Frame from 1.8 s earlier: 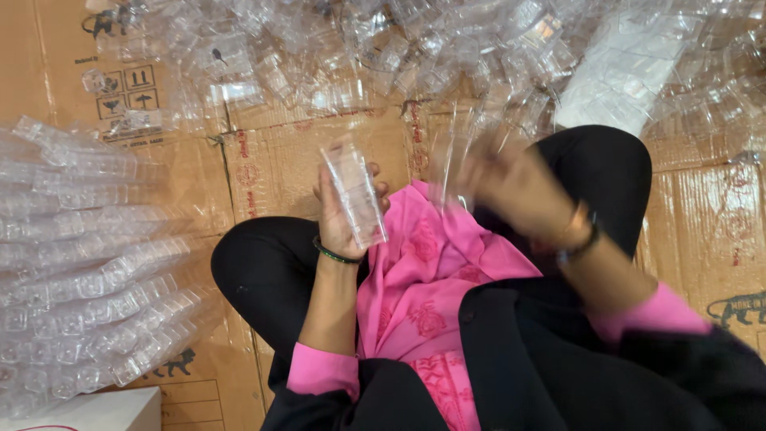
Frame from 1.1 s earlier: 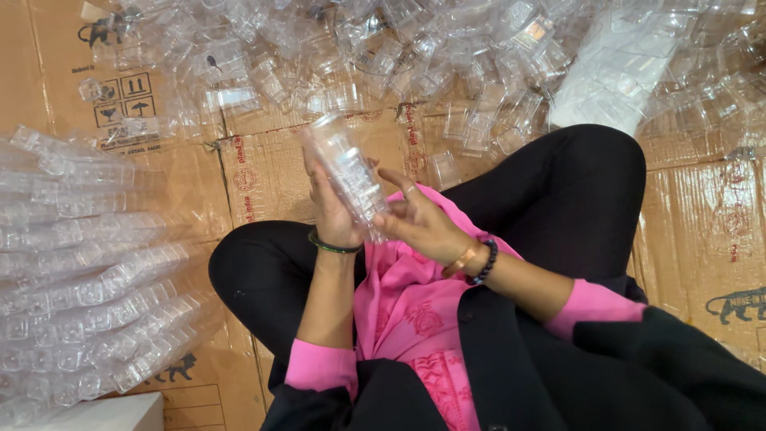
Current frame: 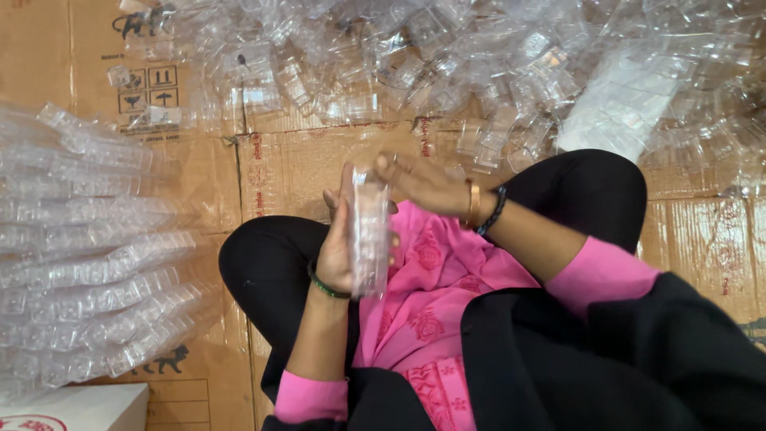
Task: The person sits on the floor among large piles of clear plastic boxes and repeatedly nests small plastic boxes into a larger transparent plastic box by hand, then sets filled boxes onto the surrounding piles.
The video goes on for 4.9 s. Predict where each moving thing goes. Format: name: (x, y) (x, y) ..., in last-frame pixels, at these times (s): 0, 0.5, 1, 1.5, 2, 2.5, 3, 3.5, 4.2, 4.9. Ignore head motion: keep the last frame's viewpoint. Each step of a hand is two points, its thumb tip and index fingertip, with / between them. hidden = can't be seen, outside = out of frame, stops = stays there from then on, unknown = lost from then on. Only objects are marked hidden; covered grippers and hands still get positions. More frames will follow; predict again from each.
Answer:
stack of nested clear plastic boxes: (370, 233) (216, 376) (219, 371) (230, 357) (182, 362) (160, 370) stops
stack of nested clear plastic boxes: hidden hidden hidden hidden hidden (387, 211) (421, 182) (458, 143) (407, 167) (357, 188)
left hand: (335, 201)/(372, 182) (159, 357)/(178, 325) (186, 363)/(211, 331) (206, 354)/(221, 332) (203, 345)/(216, 323) (413, 241)/(395, 196) (440, 188)/(423, 183) (481, 120)/(478, 140) (431, 168)/(413, 149) (364, 172)/(356, 158)
right hand: (379, 163)/(370, 182) (442, 188)/(459, 172) (455, 164)/(477, 144) (454, 172)/(479, 139) (457, 175)/(482, 139) (395, 226)/(392, 209) (601, 152)/(624, 167) (475, 138)/(495, 136) (527, 91)/(536, 69) (414, 155)/(421, 127)

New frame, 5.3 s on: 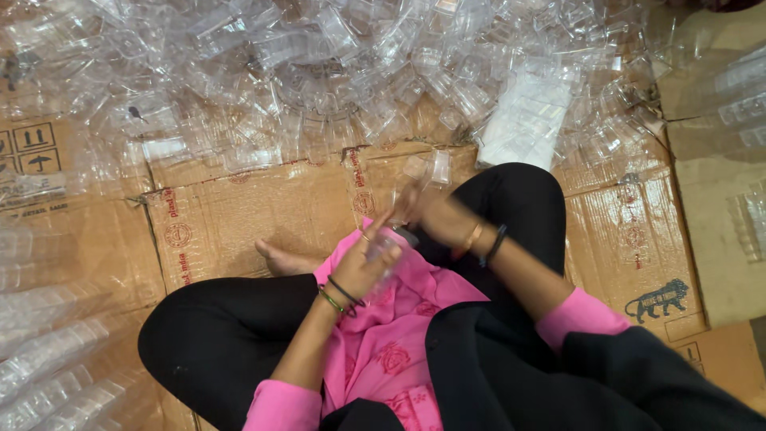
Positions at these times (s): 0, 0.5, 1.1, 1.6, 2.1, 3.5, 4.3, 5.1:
stack of nested clear plastic boxes: (383, 254) (364, 244) (342, 251) (359, 261) (358, 251) (350, 218) (353, 272) (280, 187)
left hand: (396, 251)/(384, 212) (384, 248)/(366, 202) (312, 211)/(347, 194) (342, 225)/(351, 205) (347, 279)/(341, 233) (341, 265)/(330, 227) (331, 218)/(301, 172) (319, 210)/(249, 150)
right hand: (399, 217)/(405, 198) (419, 193)/(412, 188) (397, 199)/(404, 196) (381, 223)/(374, 215) (412, 234)/(399, 215) (361, 219)/(384, 142) (369, 268)/(349, 191) (338, 239)/(325, 198)

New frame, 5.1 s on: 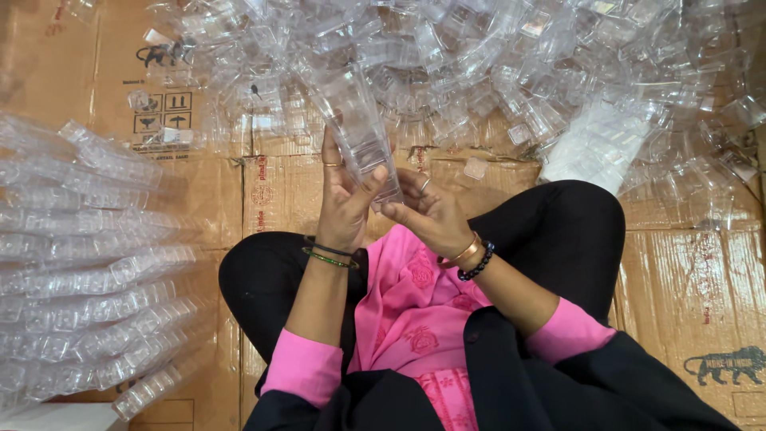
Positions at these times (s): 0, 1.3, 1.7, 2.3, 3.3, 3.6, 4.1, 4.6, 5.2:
stack of nested clear plastic boxes: (359, 134) (292, 233) (268, 319) (209, 347) (175, 374) stops
stack of nested clear plastic boxes: hidden hidden hidden hidden (382, 179) (306, 189) (402, 211) (388, 247) (429, 237)
left hand: (383, 172)/(336, 115) (257, 221)/(293, 189) (234, 321)/(261, 289) (210, 340)/(212, 326) (391, 199)/(376, 158) (294, 166)/(288, 160) (399, 202)/(387, 164) (366, 219)/(395, 210) (436, 269)/(379, 200)
right hand: (392, 208)/(388, 172) (342, 288)/(331, 262) (341, 305)/(321, 279) (377, 228)/(369, 213) (375, 164)/(372, 168) (323, 147)/(317, 122) (429, 169)/(417, 177) (453, 168)/(447, 164) (434, 271)/(440, 194)

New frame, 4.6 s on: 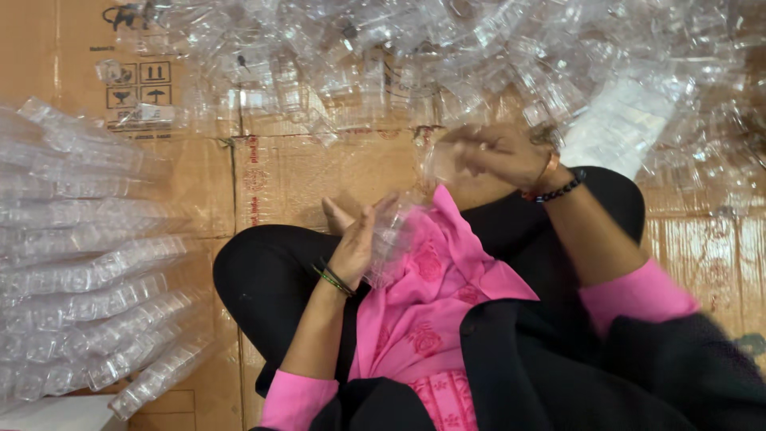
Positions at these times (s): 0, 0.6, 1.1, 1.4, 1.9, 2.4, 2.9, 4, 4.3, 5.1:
stack of nested clear plastic boxes: (390, 239) (437, 233) (361, 227) (385, 233) (397, 223) (418, 215) (415, 223) (370, 160) (358, 181) (330, 184)
left hand: (367, 210)/(397, 198) (443, 267)/(384, 194) (369, 249)/(342, 197) (367, 195)/(347, 184) (342, 195)/(363, 178) (400, 248)/(396, 216) (400, 243)/(394, 226) (388, 192)/(371, 147) (381, 212)/(310, 156) (295, 182)/(308, 143)
right hand: (463, 154)/(455, 148) (442, 269)/(449, 185) (430, 294)/(417, 227) (397, 278)/(389, 212) (408, 242)/(403, 177) (459, 211)/(446, 158) (436, 220)/(436, 164) (445, 234)/(436, 190) (483, 229)/(471, 207) (520, 187)/(527, 174)

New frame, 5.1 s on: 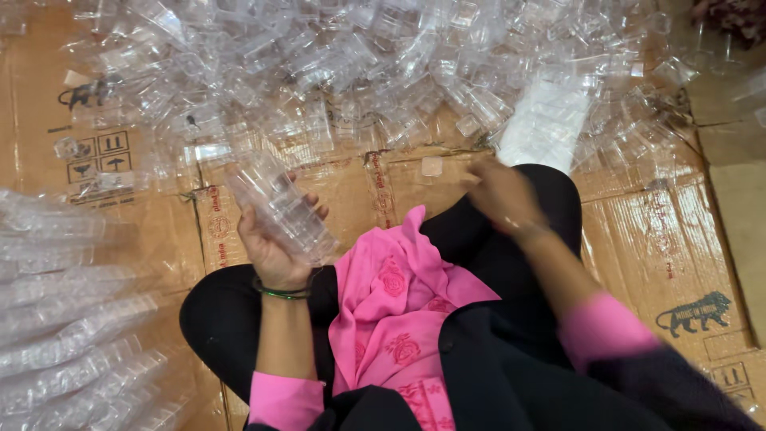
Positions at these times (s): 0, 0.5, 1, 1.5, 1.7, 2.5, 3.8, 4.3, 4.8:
stack of nested clear plastic boxes: (281, 211) (268, 234) (334, 258) (374, 255) (349, 244) (327, 224) (278, 161) (283, 194) (230, 325)
flat white plastic packet: (545, 123) (545, 123) (545, 123) (545, 123) (545, 123) (584, 89) hidden hidden hidden
left hand: (245, 214)/(256, 177) (257, 213)/(280, 183) (310, 217)/(343, 195) (329, 222)/(349, 197) (302, 216)/(328, 199) (293, 200)/(331, 198) (276, 179)/(303, 169) (281, 196)/(265, 170) (248, 269)/(249, 234)
right hand: (470, 187)/(475, 174) (414, 199)/(419, 175) (420, 154)/(417, 142) (481, 172)/(481, 165) (572, 185)/(574, 197) (589, 92)/(605, 87) (359, 57)/(345, 29) (357, 237)/(364, 190) (334, 294)/(333, 262)

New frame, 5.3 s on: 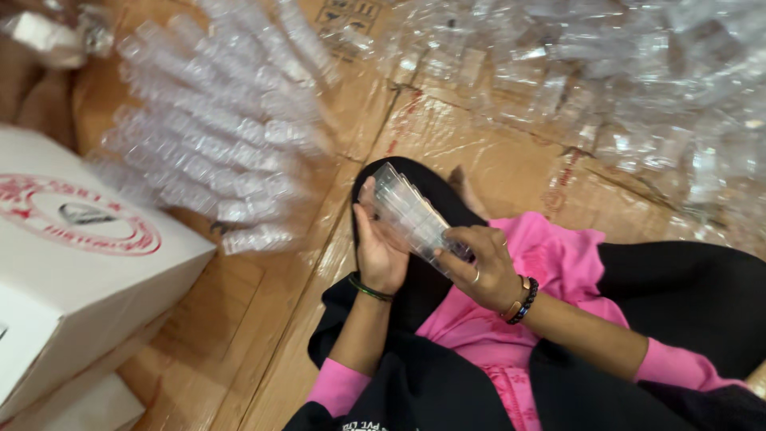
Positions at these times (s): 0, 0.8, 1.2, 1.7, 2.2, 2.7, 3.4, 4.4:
stack of nested clear plastic boxes: (415, 218) (295, 287) (270, 269) (281, 243) stops
stack of nested clear plastic boxes: hidden hidden hidden (513, 144) (569, 191) (539, 177) (491, 161) (525, 259)
left hand: (356, 210)/(373, 182) (293, 278)/(311, 266) (281, 256)/(304, 253) (353, 182)/(355, 184) (531, 141)/(507, 129) (521, 197)/(508, 176) (492, 124)/(503, 118) (506, 221)/(532, 242)
right hand: (442, 259)/(437, 252) (380, 275)/(366, 241) (499, 182)/(504, 162) (515, 148)/(514, 127) (582, 195)/(578, 185) (546, 173)/(566, 145) (580, 106)/(579, 97) (574, 224)/(561, 211)

